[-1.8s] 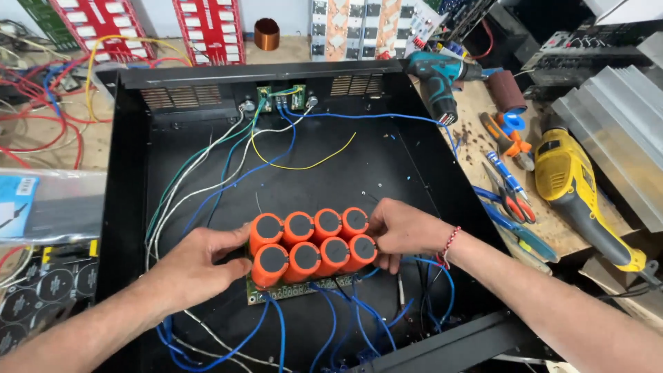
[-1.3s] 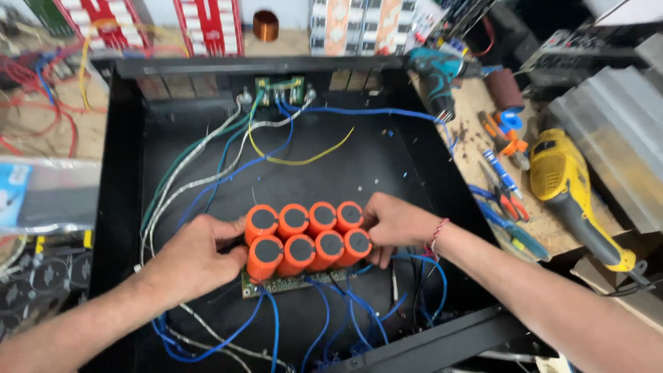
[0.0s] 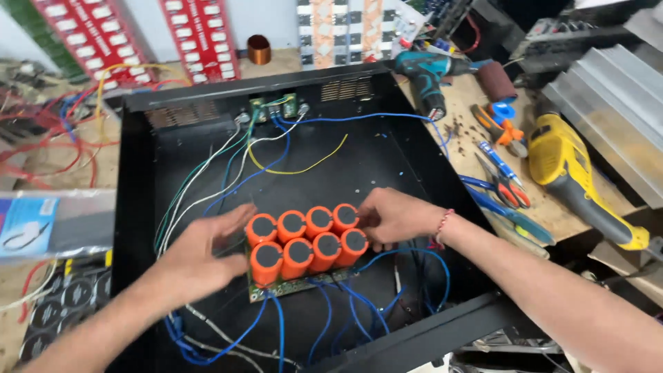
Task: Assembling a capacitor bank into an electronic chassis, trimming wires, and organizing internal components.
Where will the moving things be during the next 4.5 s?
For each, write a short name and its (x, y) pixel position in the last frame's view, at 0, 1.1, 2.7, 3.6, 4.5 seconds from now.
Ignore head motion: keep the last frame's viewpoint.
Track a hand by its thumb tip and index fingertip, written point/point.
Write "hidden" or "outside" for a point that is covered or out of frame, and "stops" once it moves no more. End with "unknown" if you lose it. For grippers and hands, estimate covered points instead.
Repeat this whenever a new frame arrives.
blue-handled flush cutters: (480, 193) (480, 193) (480, 193) hidden (248, 260)
left hand: (247, 262)/(255, 208) (278, 283)/(275, 201) (150, 336)/(154, 277) (211, 305)/(226, 300) (186, 317)/(196, 314)
right hand: (366, 237)/(357, 240) (387, 210)/(388, 208) (492, 91)/(506, 43) (490, 190)/(475, 184) (294, 275)/(294, 250)

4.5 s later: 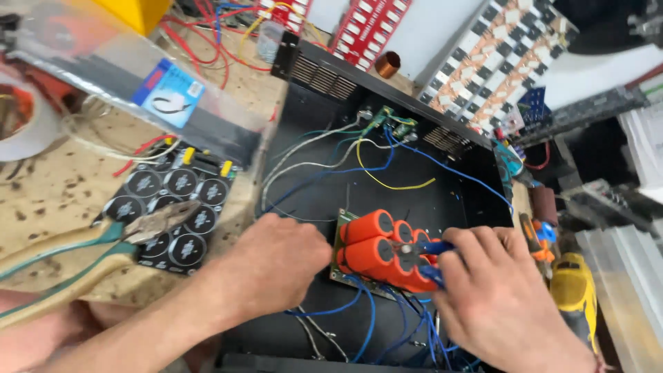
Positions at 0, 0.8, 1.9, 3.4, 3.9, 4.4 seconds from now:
blue-handled flush cutters: (425, 259) (363, 230) (358, 255) hidden (489, 288) (494, 304)
left hand: (297, 269)/(300, 270) (311, 266)/(316, 274) (309, 268)/(313, 270) (321, 261)/(317, 261) unknown
right hand: (432, 288)/(450, 269) (371, 250)/(380, 250) (390, 246)/(398, 261) (381, 266)/(391, 284) (497, 290)/(518, 296) (498, 293)/(496, 300)

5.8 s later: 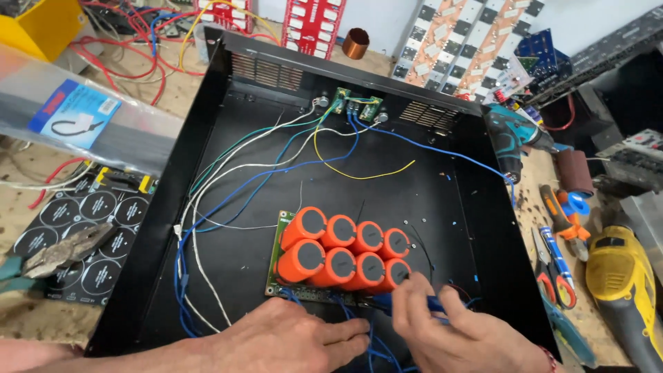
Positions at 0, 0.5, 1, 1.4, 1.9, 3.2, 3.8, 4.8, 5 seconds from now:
orange capacitor bank board: (340, 257) (340, 257) (340, 257) (340, 257) (340, 257) (340, 257) (340, 257) (351, 255) (367, 258)
blue-handled flush cutters: (404, 303) (411, 299) (407, 295) hidden hidden (386, 303) (395, 312) (552, 280) (552, 279)
left hand: (327, 350)/(364, 337) (326, 360)/(370, 346) (326, 361)/(369, 346) (327, 365)/(364, 347) (325, 367)/(367, 350) (325, 365)/(369, 346) (324, 371)/(370, 342) (326, 288)/(343, 230) (372, 320)/(389, 286)
right hand: (419, 314)/(407, 281) (401, 326)/(391, 286) (398, 317)/(408, 294) (391, 292)/(389, 286) (390, 293)/(409, 303) (405, 299)/(408, 287) (417, 288)/(422, 295) (536, 278)/(558, 277) (535, 278)/(559, 279)

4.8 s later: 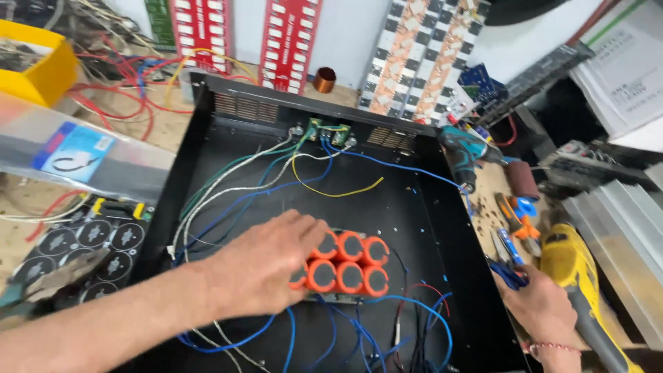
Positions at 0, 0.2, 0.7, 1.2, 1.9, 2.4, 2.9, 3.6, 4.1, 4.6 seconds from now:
orange capacitor bank board: (331, 264) (344, 259) (345, 279) (332, 285) (328, 313) (314, 306) (301, 312) (294, 315) (278, 314) (280, 315)
blue-handled flush cutters: (508, 273) (508, 272) (538, 274) (444, 302) (412, 315) (392, 308) (376, 315) (373, 327) (358, 331) (353, 329)
left hand: (310, 290)/(321, 237) (345, 298)/(358, 273) (331, 315)/(354, 305) (317, 329)/(344, 316) (362, 294)/(373, 298) (334, 272)/(331, 287) (314, 280)/(301, 298) (300, 284)/(291, 292) (292, 282)/(285, 284) (289, 278)/(285, 283)
right hand: (493, 272)/(513, 271) (494, 272)/(514, 272) (530, 262)/(536, 272) (433, 311)/(452, 284) (398, 324)/(434, 320) (385, 317)/(422, 326) (373, 324)/(407, 327) (355, 340)/(410, 350) (345, 345)/(394, 360) (340, 343)/(388, 353)

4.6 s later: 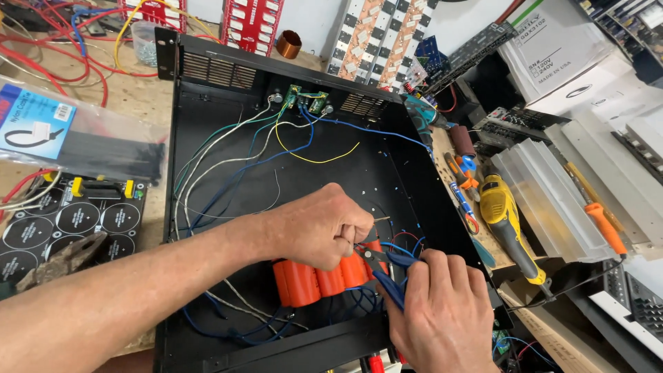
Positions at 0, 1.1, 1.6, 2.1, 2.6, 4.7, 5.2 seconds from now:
orange capacitor bank board: (327, 267) (358, 273) (348, 270) (352, 264) (350, 265) (341, 260) (341, 258)
blue-handled flush cutters: (385, 269) (417, 257) (414, 258) (386, 269) (380, 265) hidden (483, 216)
left hand: (330, 235)/(334, 238) (360, 246)/(374, 256) (372, 232)/(366, 241) (360, 254)/(368, 251) (366, 247)/(363, 258) unknown
right hand: (376, 283)/(419, 282) (420, 266)/(441, 266) (421, 267)/(442, 267) (393, 284)/(425, 277) (380, 280)/(417, 272) (449, 236)/(455, 204) (380, 228)/(362, 207)

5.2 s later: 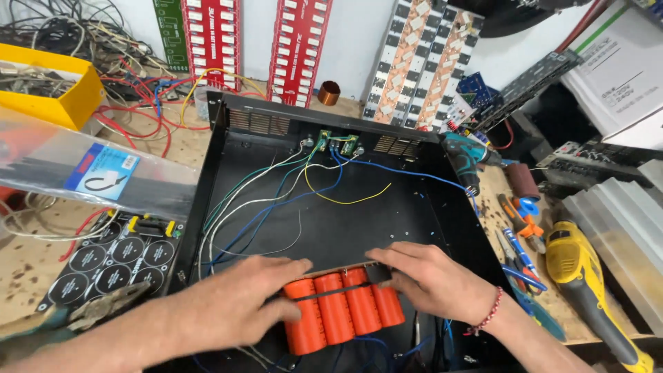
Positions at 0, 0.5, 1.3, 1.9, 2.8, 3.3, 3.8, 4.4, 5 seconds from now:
orange capacitor bank board: (342, 307) (348, 277) (343, 264) (356, 272) (351, 266) (356, 264) (346, 244) (338, 243) (234, 304)
plastic bag of black cable ties: (93, 172) (93, 172) (93, 172) (93, 172) (93, 172) (93, 172) (93, 172) (109, 170) (90, 149)
left hand: (299, 302)/(304, 270) (297, 244)/(287, 255) (311, 331)/(340, 249) (320, 296)/(330, 261) (328, 288)/(331, 255) (337, 295)/(331, 257) (314, 290)/(327, 258) outside outside/(11, 148)
right hand: (385, 277)/(365, 253) (372, 237)/(358, 222) (367, 217)/(358, 221) (381, 241)/(374, 249) (377, 292)/(373, 254) (384, 268)/(358, 219) (417, 220)/(398, 185) (368, 255)/(354, 219) (25, 251)/(25, 66)

